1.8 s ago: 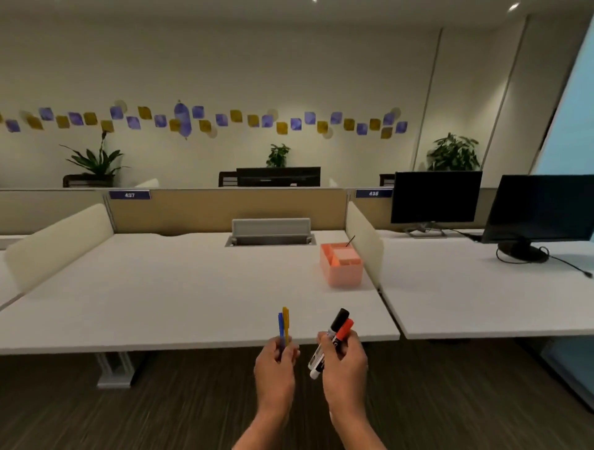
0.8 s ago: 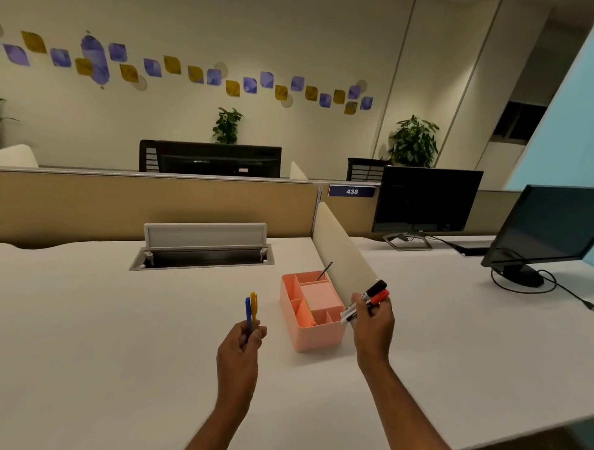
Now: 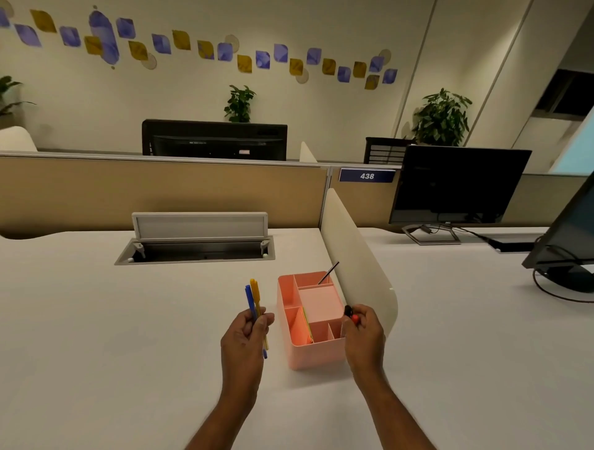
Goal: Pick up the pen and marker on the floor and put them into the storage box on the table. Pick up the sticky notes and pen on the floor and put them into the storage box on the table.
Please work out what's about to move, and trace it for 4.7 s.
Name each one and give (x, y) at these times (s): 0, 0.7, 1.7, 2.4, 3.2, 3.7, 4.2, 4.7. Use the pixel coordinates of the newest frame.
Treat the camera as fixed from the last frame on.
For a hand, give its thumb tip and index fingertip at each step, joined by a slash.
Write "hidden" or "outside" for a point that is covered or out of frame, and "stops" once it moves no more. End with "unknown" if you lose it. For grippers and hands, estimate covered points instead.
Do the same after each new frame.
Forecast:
blue and yellow pens: (256, 311) (281, 275) (283, 281) stops
black and red markers: (351, 317) (335, 321) stops
left hand: (263, 314)/(266, 310) (284, 278)/(289, 273) (277, 296)/(276, 279) (248, 304)/(243, 277) unknown
right hand: (346, 319)/(350, 309) (282, 288)/(281, 281) (281, 280)/(287, 282) (268, 297)/(285, 274) unknown

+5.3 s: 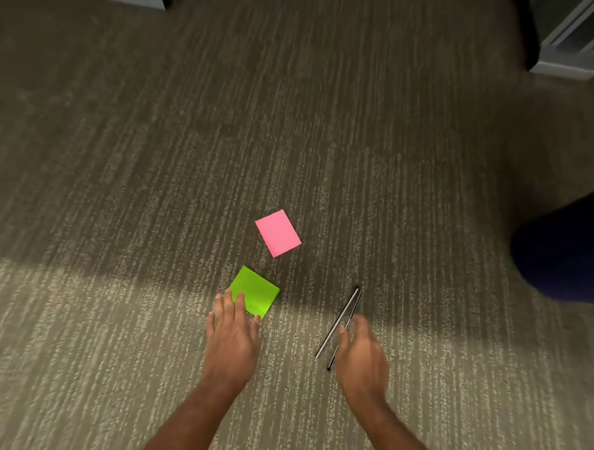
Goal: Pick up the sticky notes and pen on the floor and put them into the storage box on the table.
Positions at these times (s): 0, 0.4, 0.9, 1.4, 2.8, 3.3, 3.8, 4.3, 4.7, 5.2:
green sticky note pad: (254, 291) (254, 287) (255, 289) (268, 242) hidden hidden hidden hidden hidden hidden
pink sticky note pad: (278, 233) (278, 233) (278, 233) (278, 233) (573, 34) hidden hidden hidden hidden hidden
pair of thin dark pens: (341, 327) (338, 324) (327, 286) (305, 233) outside hidden hidden hidden hidden hidden
left hand: (254, 314)/(238, 291) (260, 306)/(237, 285) (261, 298)/(229, 280) (262, 240)/(264, 240) (519, 103)/(579, 88) unknown
right hand: (342, 329)/(354, 317) (333, 315)/(343, 324) (323, 292)/(323, 297) (307, 242)/(304, 245) outside unknown

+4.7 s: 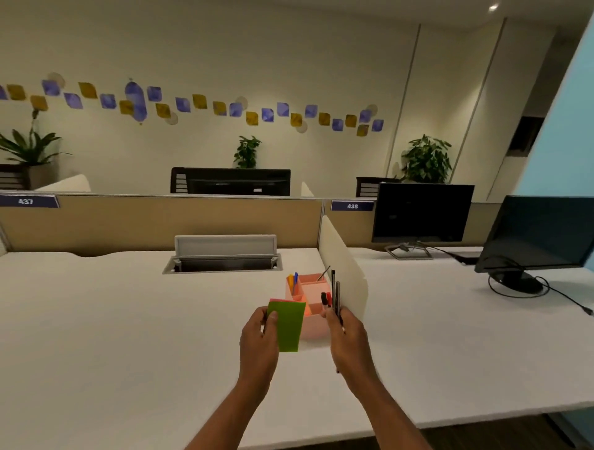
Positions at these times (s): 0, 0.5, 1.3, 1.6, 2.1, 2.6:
green sticky note pad: (286, 326) (297, 288) (292, 285) (293, 287) (294, 284) (291, 279)
pink sticky note pad: (283, 301) hidden hidden hidden hidden (283, 280)
pair of thin dark pens: (336, 311) (351, 280) (326, 258) (322, 266) stops
left hand: (273, 312)/(280, 310) (287, 285)/(283, 280) (284, 287)/(287, 288) (288, 291)/(290, 295) (297, 286)/(296, 292) (293, 284)/(292, 289)
right hand: (331, 308)/(321, 307) (346, 276)/(344, 280) (324, 255)/(323, 258) (318, 264)/(319, 267) stops

